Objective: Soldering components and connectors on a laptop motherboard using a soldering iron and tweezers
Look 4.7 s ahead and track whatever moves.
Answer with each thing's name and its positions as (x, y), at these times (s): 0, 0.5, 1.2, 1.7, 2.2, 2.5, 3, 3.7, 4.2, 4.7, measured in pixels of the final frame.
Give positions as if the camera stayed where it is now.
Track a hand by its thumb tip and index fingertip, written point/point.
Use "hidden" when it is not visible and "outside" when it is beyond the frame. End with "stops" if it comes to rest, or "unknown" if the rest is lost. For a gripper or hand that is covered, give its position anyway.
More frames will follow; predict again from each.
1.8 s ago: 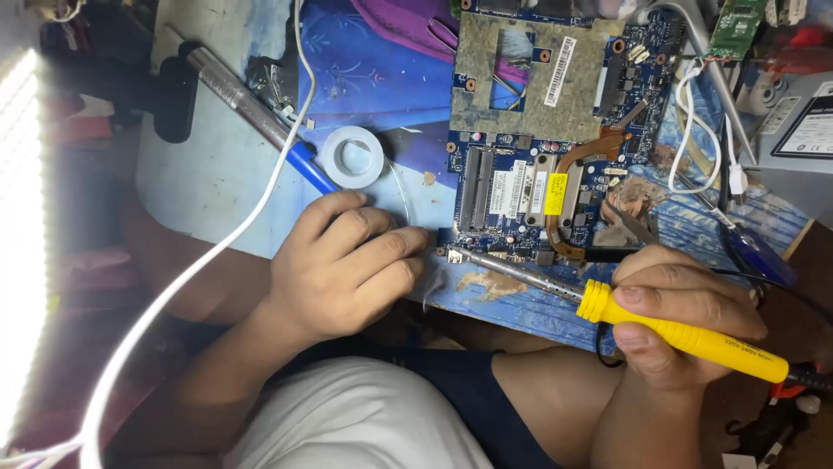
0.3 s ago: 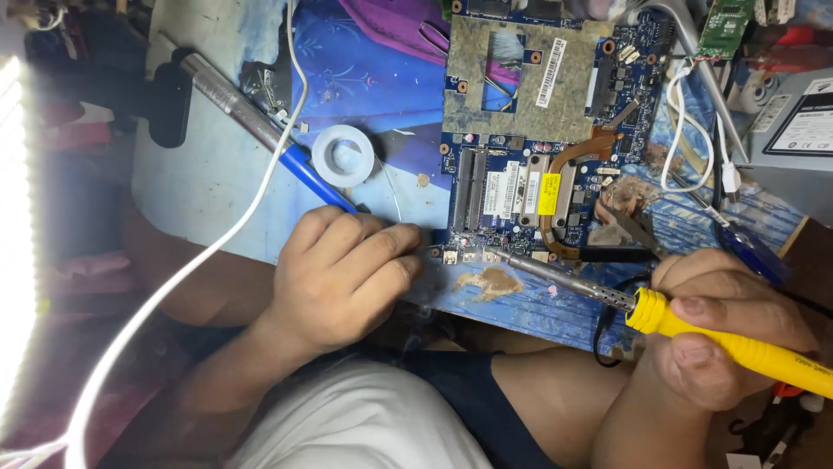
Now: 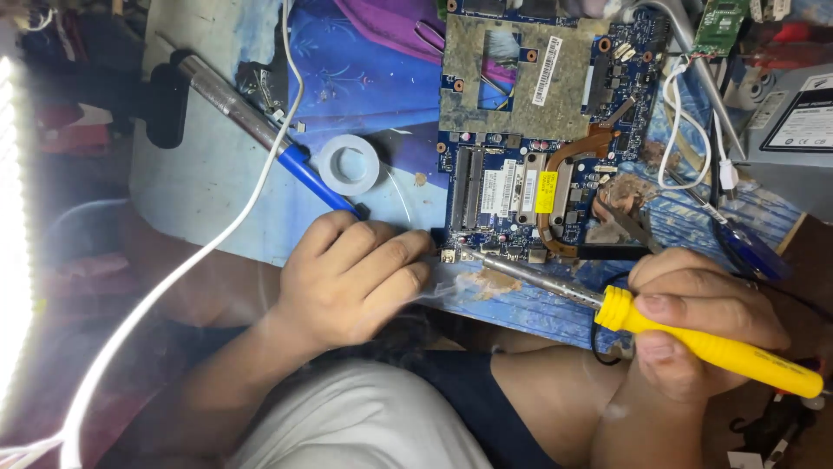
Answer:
yellow-handled soldering iron: (633, 315) (624, 312) (621, 308) (634, 315) (621, 309) (620, 309) (628, 311) (604, 306) stops
spool of solder wire: (349, 164) (353, 167) (351, 165) (308, 131) stops
left hand: (423, 254)/(407, 274) (427, 273)/(420, 272) (418, 255)/(416, 260) (428, 266)/(426, 225) (432, 254)/(424, 217) stops
right hand: (656, 332)/(650, 306) (637, 326)/(634, 302) (633, 324)/(629, 299) (652, 332)/(647, 310) (636, 324)/(630, 302) (633, 323)/(628, 301) (651, 331)/(641, 303) (615, 325)/(609, 299) stops

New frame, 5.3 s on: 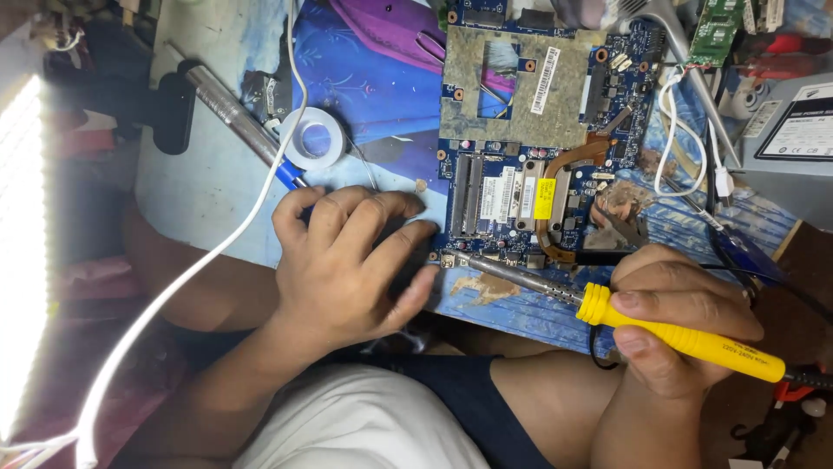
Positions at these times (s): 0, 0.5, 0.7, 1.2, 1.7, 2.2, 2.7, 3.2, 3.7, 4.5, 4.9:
yellow-handled soldering iron: (613, 310) (606, 308) (604, 308) (602, 307) (602, 307) (602, 307) (602, 307) (623, 307) (626, 309) (639, 313) (627, 309)
right hand: (626, 329)/(620, 303) (619, 329)/(614, 302) (617, 330)/(611, 302) (612, 327)/(608, 301) (616, 327)/(606, 301) (615, 325)/(606, 297) (613, 324)/(609, 298) (648, 327)/(637, 297) (646, 325)/(642, 299) (663, 333)/(658, 304) (648, 329)/(638, 302)

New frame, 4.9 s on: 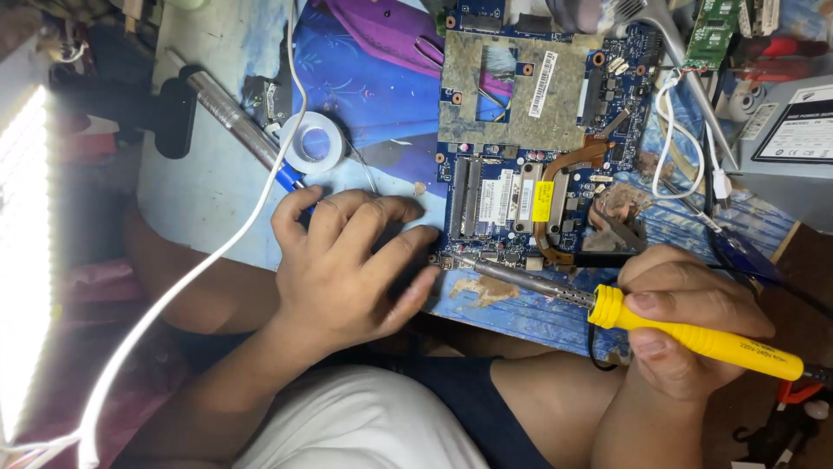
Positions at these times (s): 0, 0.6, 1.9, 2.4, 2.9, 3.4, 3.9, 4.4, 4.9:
yellow-handled soldering iron: (625, 311) (602, 308) (600, 309) (627, 314) (687, 308) (698, 308) (711, 309) (732, 307) (737, 307)
left hand: (437, 264)/(428, 227) (437, 263)/(425, 228) (437, 263)/(426, 230) (438, 263)/(426, 229) (438, 264)/(426, 229) (436, 261)/(427, 227) (428, 268)/(428, 224) (441, 313)/(436, 283) (436, 309)/(435, 272)
right hand: (645, 331)/(636, 304) (618, 326)/(607, 297) (612, 325)/(602, 302) (651, 333)/(635, 304) (723, 326)/(724, 302) (738, 334)/(735, 304) (754, 338)/(748, 305) (781, 343)/(768, 308) (789, 348)/(771, 307)

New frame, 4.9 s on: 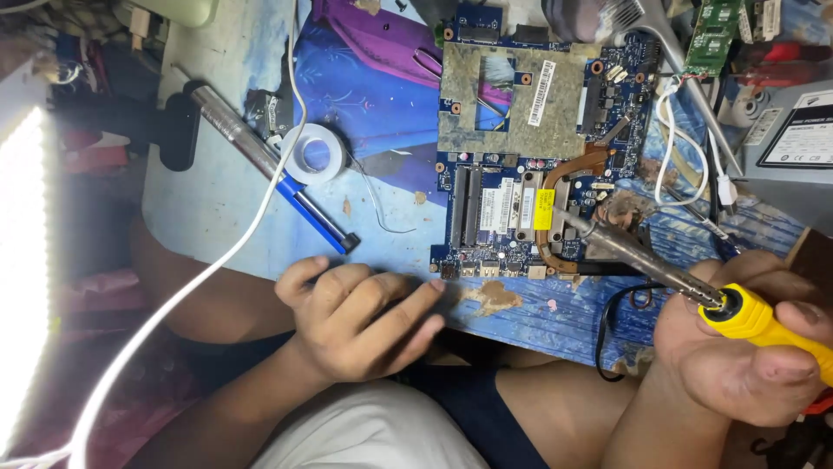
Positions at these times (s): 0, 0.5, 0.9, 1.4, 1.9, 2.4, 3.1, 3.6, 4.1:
yellow-handled soldering iron: (745, 318) (769, 311) (769, 310) (763, 309) (761, 318) (759, 319) (738, 320) (683, 367) (614, 381)
left hand: (436, 321)/(435, 283) (452, 293)/(420, 244) (453, 281)/(425, 239) (456, 284)/(423, 238) (418, 312)/(406, 295) (393, 328)/(398, 321) (424, 290)/(437, 266) (426, 274)/(436, 264) (434, 273)/(432, 239)
right hand: (800, 360)/(780, 317) (788, 354)/(807, 330) (796, 369)/(821, 331) (790, 363)/(811, 324) (809, 374)/(810, 332) (807, 374)/(806, 332) (779, 380)/(789, 338) (721, 415)/(725, 381) (642, 415)/(649, 397)

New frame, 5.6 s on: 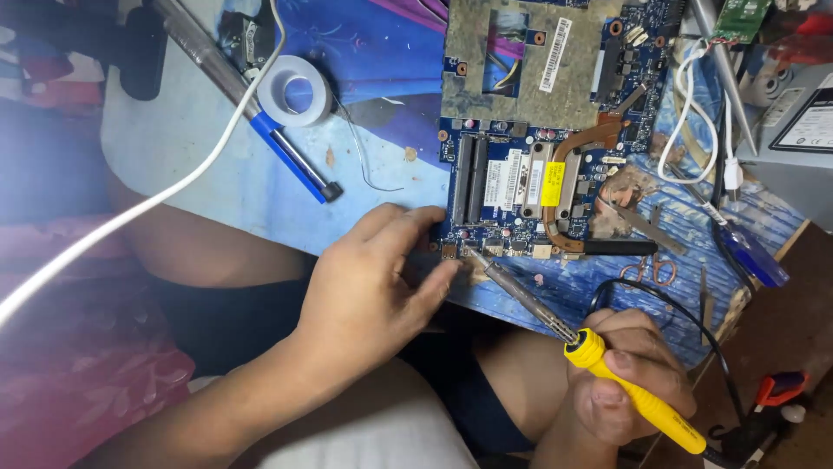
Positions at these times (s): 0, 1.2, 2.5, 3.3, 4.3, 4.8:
yellow-handled soldering iron: (587, 350) (560, 383) (546, 394) (520, 397) (530, 416) (607, 357)
left hand: (449, 266)/(442, 216) (427, 263)/(447, 221) (430, 263)/(446, 227) (432, 263)/(445, 225) (428, 261)/(446, 223) (439, 283)/(441, 227)
right hand: (610, 383)/(611, 363) (582, 406)/(590, 391) (565, 413)/(571, 404) (524, 426)/(535, 414) (531, 446)/(551, 430) (600, 403)/(625, 379)

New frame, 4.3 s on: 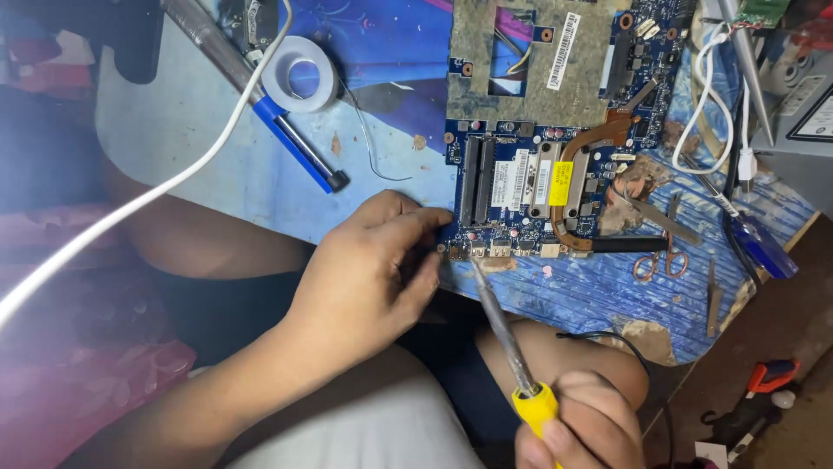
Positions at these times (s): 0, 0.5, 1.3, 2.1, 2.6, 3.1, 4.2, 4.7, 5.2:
yellow-handled soldering iron: (535, 404) (612, 347) (566, 353) (566, 353) (641, 358) (647, 359) (496, 288) (500, 335) (519, 350)
left hand: (433, 255)/(450, 217) (444, 277)/(446, 221) (439, 267)/(441, 219) (439, 265)/(441, 221) (439, 267)/(439, 210) (429, 353)/(430, 337) (504, 338)/(529, 303) (493, 368)/(480, 378) (505, 374)/(538, 364)
right hand: (536, 432)/(555, 418) (604, 392)/(630, 369) (585, 384)/(586, 366) (583, 382)/(586, 366) (659, 404)/(671, 378) (656, 413)/(681, 386) (716, 284)/(718, 262) (668, 218)/(677, 199) (688, 228)/(689, 222)

